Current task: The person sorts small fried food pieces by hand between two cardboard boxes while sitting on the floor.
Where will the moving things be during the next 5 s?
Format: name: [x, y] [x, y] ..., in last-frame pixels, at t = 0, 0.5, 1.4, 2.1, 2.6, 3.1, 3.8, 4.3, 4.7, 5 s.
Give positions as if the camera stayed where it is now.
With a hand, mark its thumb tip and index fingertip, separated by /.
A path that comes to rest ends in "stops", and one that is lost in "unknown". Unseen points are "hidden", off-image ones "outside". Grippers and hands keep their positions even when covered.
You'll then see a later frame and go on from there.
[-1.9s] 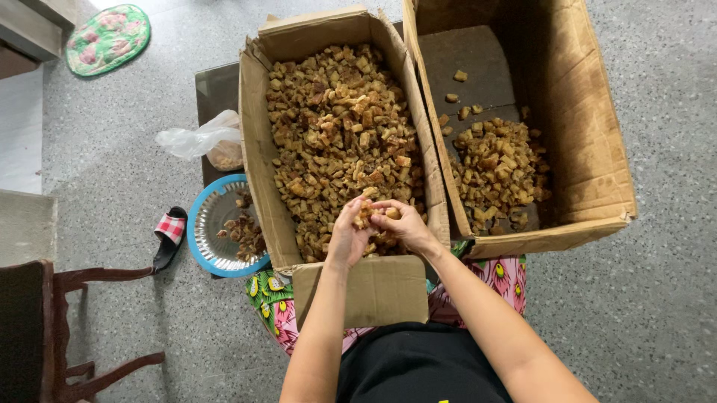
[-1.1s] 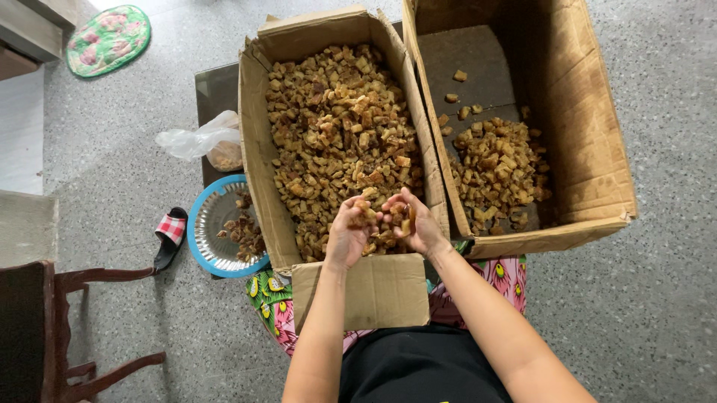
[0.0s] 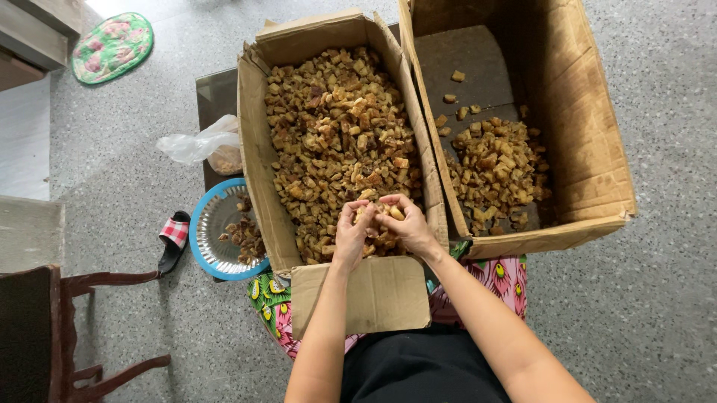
handful of fried food pieces: [381, 214] [378, 219] [377, 220] [398, 208] [495, 178] hidden hidden hidden hidden hidden
left hand: [368, 208]/[367, 202] [354, 204]/[367, 211] [364, 208]/[371, 204] [377, 204]/[379, 196] [354, 207]/[359, 196] [374, 210]/[371, 191] [357, 205]/[361, 200] [363, 215]/[365, 192] [370, 217]/[355, 193] [379, 214]/[370, 203]
right hand: [377, 215]/[380, 201] [394, 207]/[387, 208] [391, 203]/[379, 199] [412, 184]/[388, 187] [498, 146]/[498, 139] [381, 207]/[373, 193] [393, 200]/[379, 198] [400, 190]/[397, 202] [383, 209]/[379, 202] [387, 207]/[382, 205]

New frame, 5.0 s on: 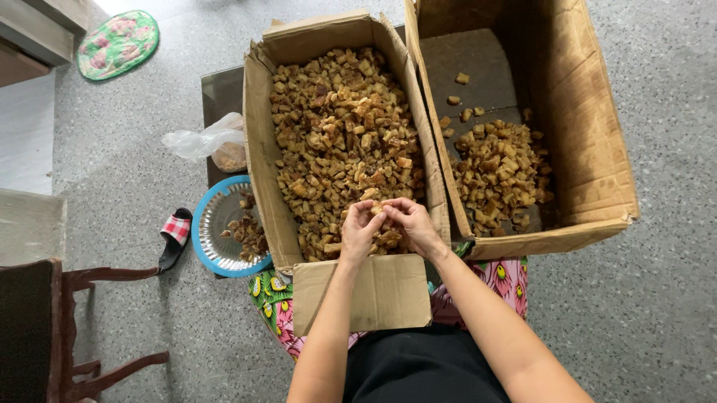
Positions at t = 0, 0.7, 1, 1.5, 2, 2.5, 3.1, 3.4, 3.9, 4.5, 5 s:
small handful of fried food pieces: [378, 209] [381, 213] [397, 211] [409, 213] [501, 186] hidden hidden hidden hidden hidden hidden
handful of fried food pieces: hidden hidden hidden hidden hidden [380, 211] [413, 217] [401, 216] [391, 208] [383, 215] [383, 210]
left hand: [381, 214]/[372, 202] [382, 214]/[376, 203] [393, 229]/[396, 198] [372, 231]/[378, 214] [386, 232]/[385, 223] [369, 218]/[369, 203] [380, 200]/[363, 173] [371, 215]/[354, 188] [387, 230]/[375, 187] [377, 219]/[368, 203] [373, 219]/[357, 189]
right hand: [390, 206]/[384, 204] [390, 205]/[386, 207] [409, 192]/[394, 192] [424, 177]/[398, 185] [508, 160]/[517, 148] [390, 193]/[379, 197] [411, 195]/[407, 197] [404, 196]/[397, 192] [411, 188]/[387, 195] [394, 201]/[378, 205] [387, 208]/[382, 200]

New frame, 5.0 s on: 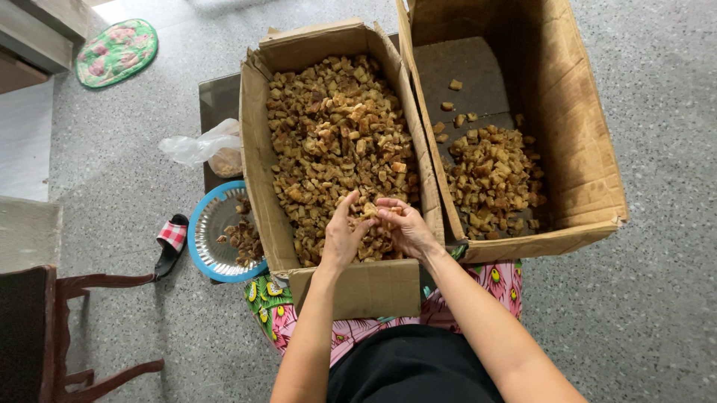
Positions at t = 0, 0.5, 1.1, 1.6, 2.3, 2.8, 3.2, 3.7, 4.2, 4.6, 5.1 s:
handful of fried food pieces: [379, 213] [377, 216] [385, 218] [377, 214] [374, 219] [375, 218] [377, 215] [382, 216] [395, 216] [388, 217] [382, 222]
left hand: [369, 221]/[353, 191] [366, 221]/[364, 207] [354, 193]/[361, 192] [348, 199]/[363, 203] [341, 199]/[367, 214] [356, 199]/[366, 213] [349, 204]/[368, 210] [370, 207]/[371, 211] [389, 211]/[392, 197] [359, 209]/[363, 194] [364, 206]/[372, 197]
right hand: [383, 210]/[378, 202] [382, 216]/[378, 207] [411, 191]/[383, 196] [392, 202]/[379, 205] [385, 209]/[387, 209] [380, 212]/[370, 213] [392, 203]/[378, 212] [387, 205]/[373, 213] [414, 191]/[386, 198] [400, 196]/[389, 197] [388, 204]/[377, 209]

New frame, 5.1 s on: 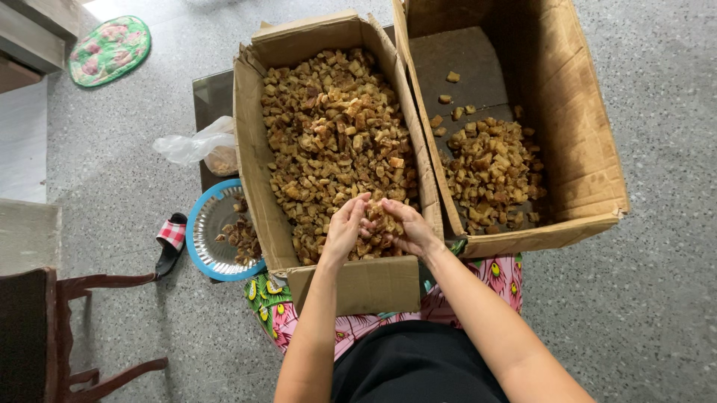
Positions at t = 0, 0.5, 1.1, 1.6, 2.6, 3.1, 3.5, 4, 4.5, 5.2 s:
handful of fried food pieces: [380, 218] [391, 216] [507, 163] hidden hidden hidden hidden hidden hidden hidden
handful of fried food pieces: hidden hidden hidden hidden [369, 211] [383, 204] [373, 210] [375, 209] [380, 214] [374, 220]
left hand: [362, 202]/[369, 193] [376, 211]/[373, 206] [318, 199]/[285, 166] [344, 211]/[324, 183] [351, 204]/[357, 197] [381, 213]/[375, 201] [369, 209]/[368, 201] [350, 204]/[352, 196] [353, 205]/[362, 192] [360, 207]/[365, 196]
right hand: [386, 200]/[375, 205] [395, 198]/[384, 197] [521, 140]/[509, 142] [474, 146]/[477, 138] [395, 191]/[388, 194] [405, 188]/[391, 190] [383, 198]/[377, 201] [393, 193]/[379, 190] [408, 186]/[384, 189] [383, 197]/[372, 203]

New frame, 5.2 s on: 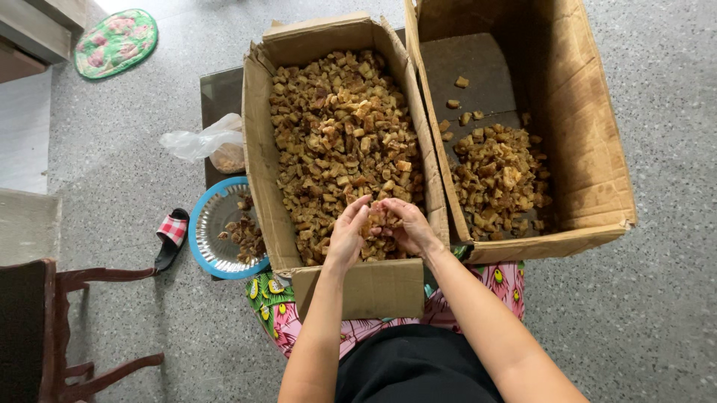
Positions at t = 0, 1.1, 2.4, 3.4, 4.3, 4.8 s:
handful of fried food pieces: [378, 221] [389, 212] [380, 213] [377, 215] [400, 216] [383, 212]
left hand: [364, 207]/[369, 197] [378, 221]/[376, 204] [366, 210]/[363, 198] [360, 203]/[365, 198] [399, 222]/[403, 207] [336, 196]/[349, 185]
right hand: [387, 198]/[377, 204] [380, 209]/[380, 202] [392, 199]/[381, 205] [383, 209]/[375, 204] [414, 183]/[381, 197] [411, 185]/[386, 193]

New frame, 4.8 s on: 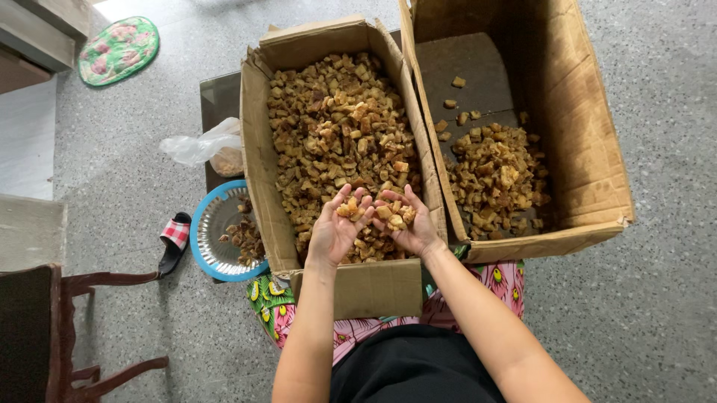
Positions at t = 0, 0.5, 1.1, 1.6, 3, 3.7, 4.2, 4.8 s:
handful of fried food pieces: [383, 213] [391, 217] [385, 214] [386, 216] [382, 217] [413, 203] [507, 163] hidden
left hand: [335, 197]/[349, 186] [383, 197]/[379, 173] [372, 203]/[372, 190] [376, 211]/[372, 190] [350, 201]/[358, 193] [340, 208]/[336, 194] [346, 205]/[335, 191] [385, 225]/[367, 197]
right hand: [410, 186]/[386, 193] [402, 188]/[375, 198] [394, 198]/[383, 197] [396, 192]/[380, 199] [394, 201]/[385, 200] [420, 180]/[415, 185] [540, 120]/[537, 122] [405, 174]/[408, 165]

